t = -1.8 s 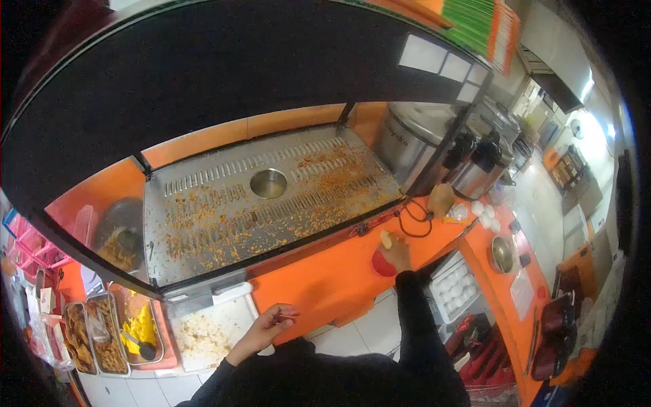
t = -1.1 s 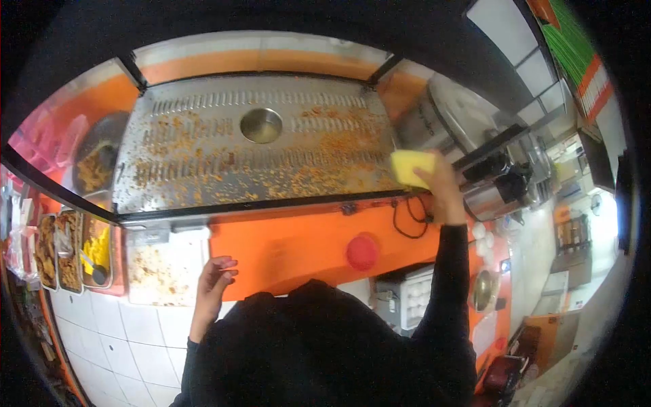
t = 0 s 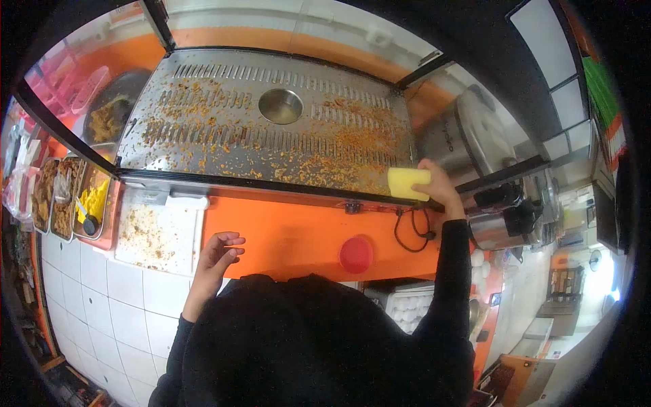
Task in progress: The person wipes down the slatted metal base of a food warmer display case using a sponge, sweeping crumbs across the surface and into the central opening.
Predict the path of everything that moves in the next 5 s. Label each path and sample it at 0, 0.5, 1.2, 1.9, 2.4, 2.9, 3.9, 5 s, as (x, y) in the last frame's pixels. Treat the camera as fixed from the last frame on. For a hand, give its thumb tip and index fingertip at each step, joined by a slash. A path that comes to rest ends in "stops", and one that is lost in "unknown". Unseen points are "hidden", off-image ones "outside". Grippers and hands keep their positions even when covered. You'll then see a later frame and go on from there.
yellow sponge: (408, 183) (412, 187) (416, 191) (423, 170) (258, 166) (156, 156) (138, 132) (155, 110)
left hand: (235, 252)/(236, 236) (233, 254)/(234, 239) (226, 255)/(227, 240) (226, 258)/(227, 243) (209, 275)/(209, 265) (160, 279)/(158, 268) (55, 119)/(30, 118) (57, 122)/(27, 117)
right hand: (415, 187)/(421, 172) (419, 189)/(421, 172) (421, 185)/(420, 172) (431, 169)/(433, 159) (268, 168)/(256, 143) (161, 150)/(172, 137) (142, 129)/(150, 117) (154, 106)/(160, 91)

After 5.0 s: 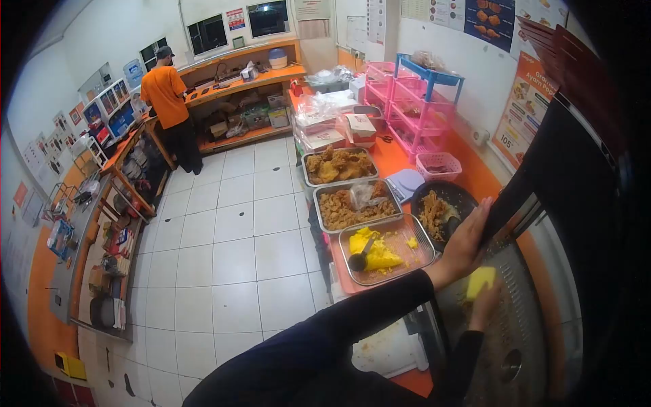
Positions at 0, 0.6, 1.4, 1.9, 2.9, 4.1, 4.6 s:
yellow sponge: (480, 283) (475, 301) (474, 313) (468, 328) (467, 356) (496, 383) (486, 406)
right hand: (483, 281)/(495, 277) (481, 307)/(492, 302) (479, 316)/(489, 311) (475, 332)/(486, 322) (473, 355)/(475, 345) (502, 387)/(508, 381) outside/(498, 397)

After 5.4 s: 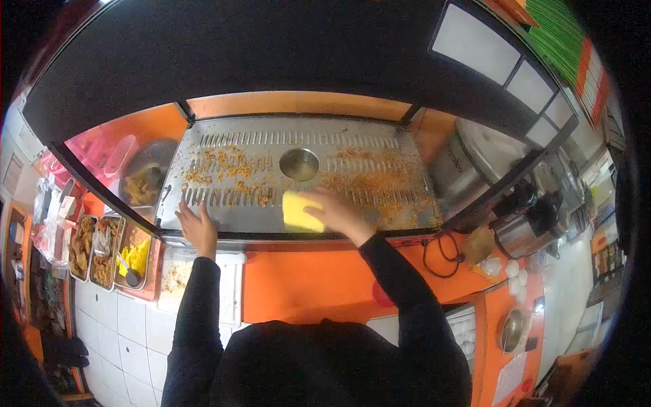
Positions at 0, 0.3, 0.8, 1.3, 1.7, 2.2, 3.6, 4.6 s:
yellow sponge: (302, 212) (374, 217) (396, 204) (427, 199) (431, 217) (441, 186) (446, 202) hidden
right hand: (308, 211)/(304, 195) (375, 213)/(370, 207) (403, 201)/(401, 189) (435, 181)/(434, 180) (429, 193)/(432, 192) (418, 187)/(416, 181) (427, 202)/(429, 202) (427, 199)/(432, 191)

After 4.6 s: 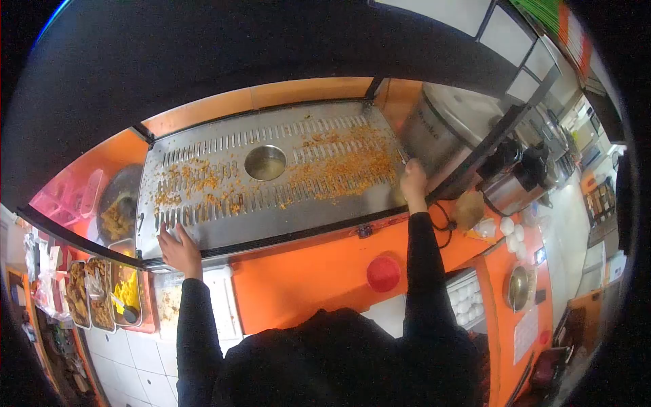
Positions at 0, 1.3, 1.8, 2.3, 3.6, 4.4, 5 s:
yellow sponge: hidden hidden (408, 160) (355, 131) (403, 151) (341, 143) (394, 173)
right hand: (406, 173)/(410, 164) (412, 180)/(413, 172) (405, 170)/(407, 159) (363, 139)/(363, 127) (403, 156)/(405, 147) (343, 154)/(353, 140) (398, 174)/(403, 165)

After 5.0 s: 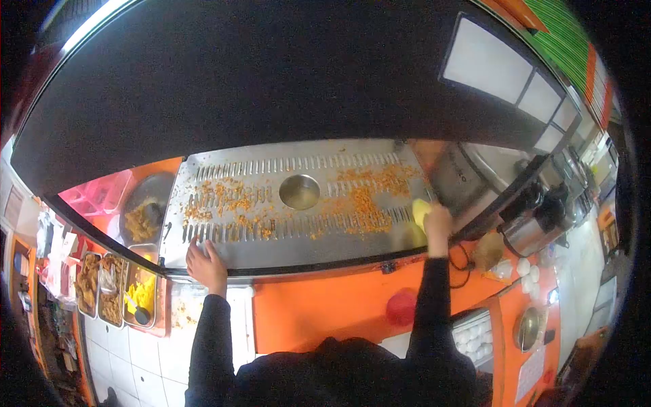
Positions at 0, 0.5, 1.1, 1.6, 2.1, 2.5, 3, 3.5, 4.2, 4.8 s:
yellow sponge: (421, 213) (420, 210) (379, 192) (360, 195) (390, 168) (313, 166) (356, 156) (311, 169) (346, 182) (353, 161)
right hand: (425, 213)/(431, 205) (428, 205)/(430, 195) (382, 190)/(383, 177) (364, 192)/(366, 180) (389, 180)/(398, 172) (319, 178)/(329, 160) (361, 164)/(363, 155) (317, 175)/(318, 162) (342, 192)/(355, 185) (356, 171)/(362, 162)

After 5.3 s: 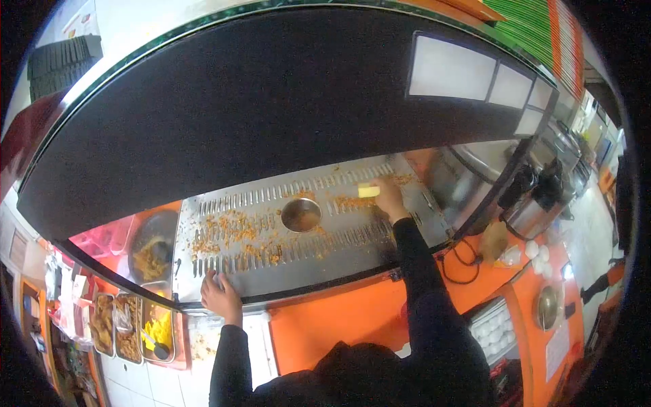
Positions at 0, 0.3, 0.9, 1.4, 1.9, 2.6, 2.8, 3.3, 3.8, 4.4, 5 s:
yellow sponge: (368, 190) (375, 205) (343, 198) (405, 182) (374, 192) (331, 186) (360, 181) (357, 209) (329, 193) (369, 194) (344, 202)
right hand: (379, 192)/(373, 185) (387, 203)/(381, 197) (350, 205)/(345, 191) (405, 191)/(410, 183) (371, 203)/(381, 191) (328, 197)/(338, 186) (369, 188)/(368, 181) (365, 207)/(359, 200) (336, 194)/(331, 187) (377, 199)/(371, 186) (341, 216)/(353, 205)

